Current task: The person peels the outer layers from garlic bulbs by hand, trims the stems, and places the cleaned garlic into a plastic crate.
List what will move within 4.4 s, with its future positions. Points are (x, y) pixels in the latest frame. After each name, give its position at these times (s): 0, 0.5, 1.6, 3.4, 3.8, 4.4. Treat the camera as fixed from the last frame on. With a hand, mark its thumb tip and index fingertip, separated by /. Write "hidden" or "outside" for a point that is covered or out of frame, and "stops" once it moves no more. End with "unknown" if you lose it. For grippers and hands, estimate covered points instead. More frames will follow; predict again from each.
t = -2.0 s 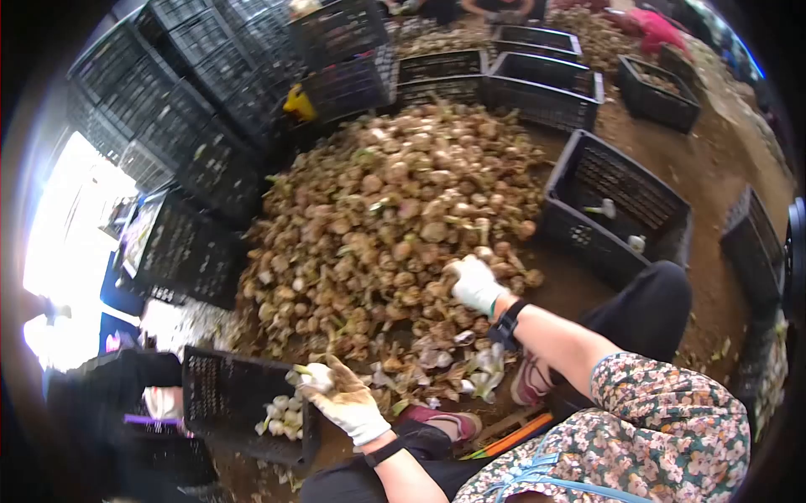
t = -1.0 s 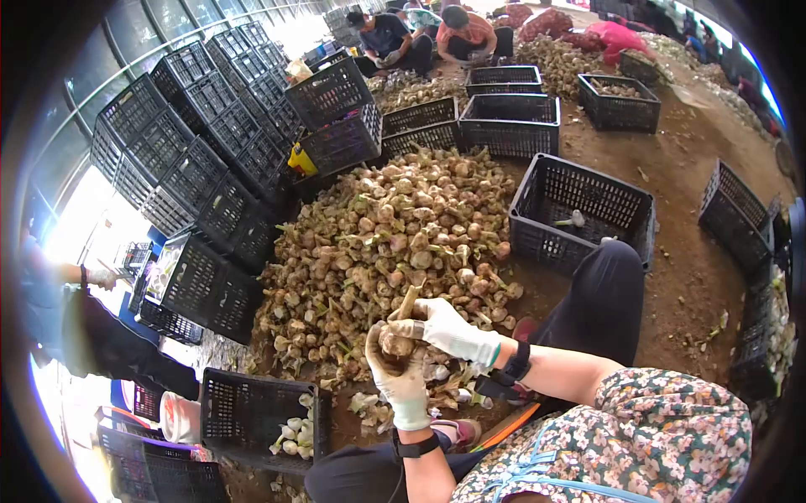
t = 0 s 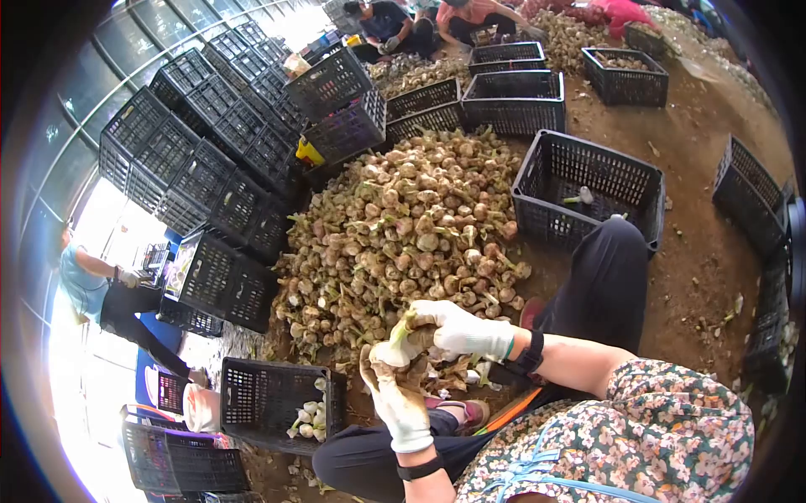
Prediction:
garlic bulb with stem: (394, 352) (418, 357) (421, 337) hidden hidden hidden
left hand: (383, 359)/(367, 346) (424, 362)/(405, 344) (398, 338)/(398, 335) unknown
right hand: (422, 341)/(403, 329) (441, 324)/(433, 323) (431, 333)/(420, 325) unknown

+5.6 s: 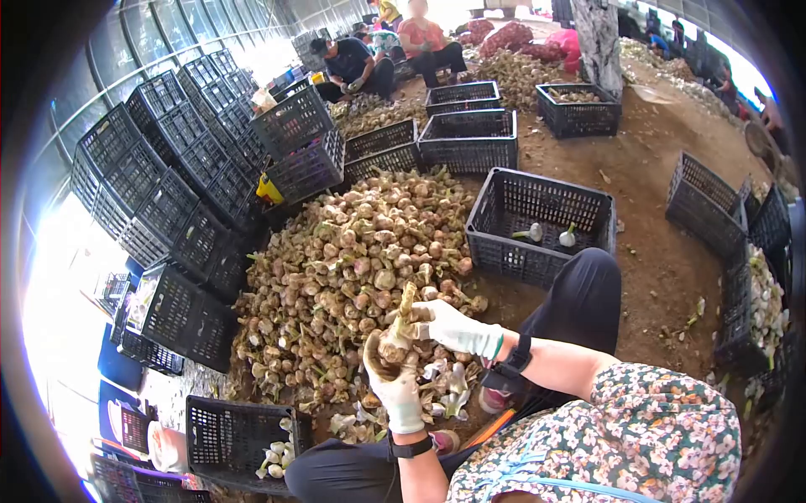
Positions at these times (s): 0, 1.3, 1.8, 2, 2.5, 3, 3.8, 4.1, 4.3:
garlic bulb with stem: (394, 345) (413, 350) (398, 365) (402, 369) (392, 359) (378, 366) (383, 363) (379, 362) (375, 361)
left hand: (415, 352)/(373, 332) (388, 363)/(415, 357) (415, 371)/(381, 345) (426, 369)/(385, 343) (410, 362)/(371, 351) (354, 383)/(356, 360) (390, 365)/(383, 361) (382, 366)/(371, 360) (374, 364)/(365, 365)
right hand: (400, 334)/(392, 329) (436, 345)/(430, 340) (429, 333)/(421, 328) (426, 359)/(404, 351) (410, 349)/(402, 337) (425, 318)/(436, 318) (409, 359)/(401, 351) (408, 353)/(405, 346) (400, 353)/(399, 353)

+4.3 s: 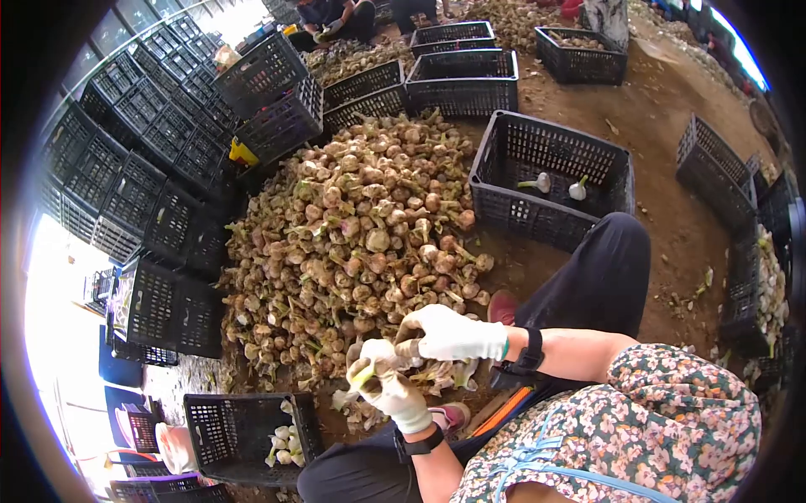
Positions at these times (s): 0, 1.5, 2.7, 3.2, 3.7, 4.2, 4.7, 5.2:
garlic bulb with stem: hidden hidden (413, 342) (427, 352) (416, 383) (426, 338) stops
left hand: (377, 359)/(367, 360) (390, 331)/(363, 327) (396, 360)/(405, 337) (439, 360)/(418, 346) (425, 389)/(391, 355) (420, 359)/(398, 344) (398, 356)/(390, 352) (406, 348)/(402, 345)
right hand: (408, 347)/(406, 344) (363, 256)/(363, 253) (444, 334)/(415, 322) (440, 331)/(428, 325) (443, 310)/(429, 307) (421, 344)/(405, 329) (421, 347)/(404, 333) (422, 344)/(410, 328)

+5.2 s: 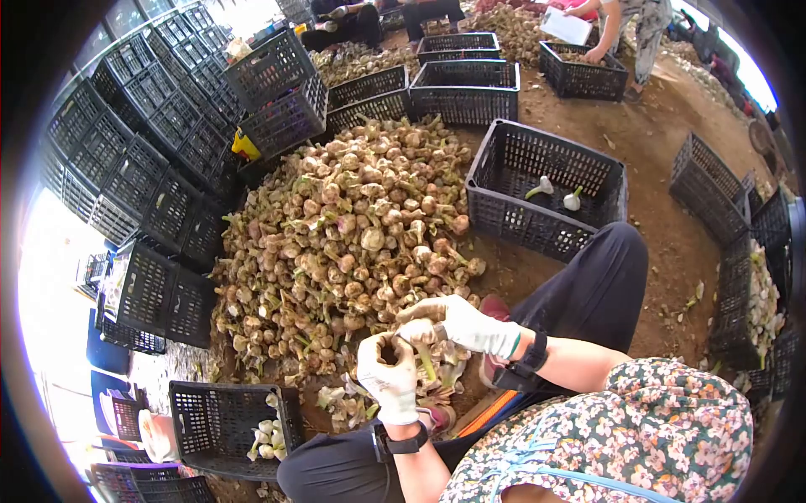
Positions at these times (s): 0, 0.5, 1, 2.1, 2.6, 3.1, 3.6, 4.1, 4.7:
garlic bulb with stem: (414, 333) (410, 325) (428, 344) hidden hidden hidden hidden hidden hidden
garlic bulb with stem: hidden hidden hidden (362, 329) (364, 353) (369, 356) (380, 346) (383, 338) (391, 344)
left hand: (395, 339)/(392, 336) (401, 330)/(391, 320) (373, 338)/(370, 333) (379, 331)/(342, 319) (394, 354)/(346, 341) (400, 355)/(349, 344) (385, 353)/(360, 334) (402, 344)/(359, 331) (401, 342)/(377, 329)
right hand: (412, 335)/(400, 319) (423, 319)/(405, 304) (440, 348)/(406, 337) (379, 312)/(363, 310) (368, 346)/(365, 339) (366, 346)/(365, 339) (411, 336)/(387, 326) (404, 331)/(394, 326) (415, 328)/(401, 326)

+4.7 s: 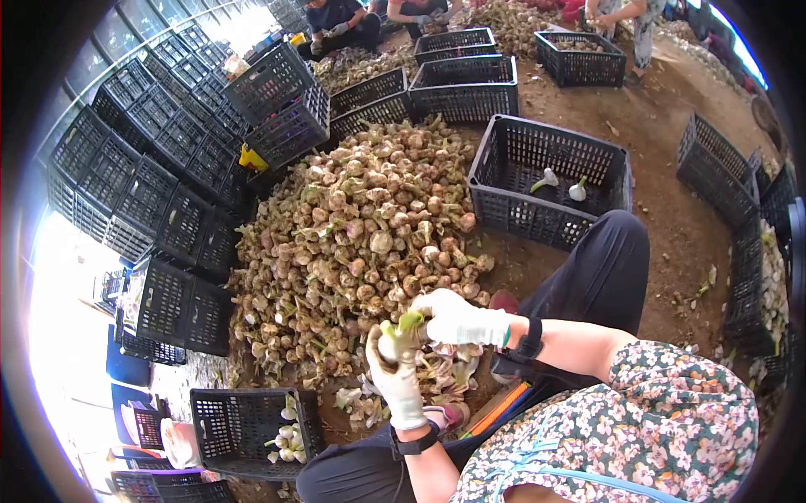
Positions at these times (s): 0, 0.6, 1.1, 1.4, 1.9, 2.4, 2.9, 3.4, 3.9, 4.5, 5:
garlic bulb with stem: (395, 343) (414, 354) (396, 345) (399, 362) (399, 418) (400, 353) (430, 325) (328, 377) hidden hidden hidden
garlic bulb with stem: hidden hidden hidden hidden hidden hidden hidden hidden (435, 287) (397, 341) (403, 347)
left hand: (405, 341)/(383, 329) (426, 368)/(399, 341) (392, 357)/(369, 336) (387, 377)/(375, 367) (359, 420)/(354, 415) (393, 358)/(380, 347) (363, 353)/(364, 349) (311, 384)/(320, 373) (395, 338)/(383, 330) (421, 347)/(380, 331) (430, 353)/(389, 333)
right hand: (418, 328)/(405, 326) (428, 284)/(420, 283) (394, 341)/(375, 337) (395, 381)/(376, 343) (404, 442)/(375, 409) (401, 354)/(387, 337) (437, 326)/(419, 328) (467, 279)/(473, 271) (443, 279)/(433, 277) (393, 329)/(397, 323) (398, 343)/(401, 335)

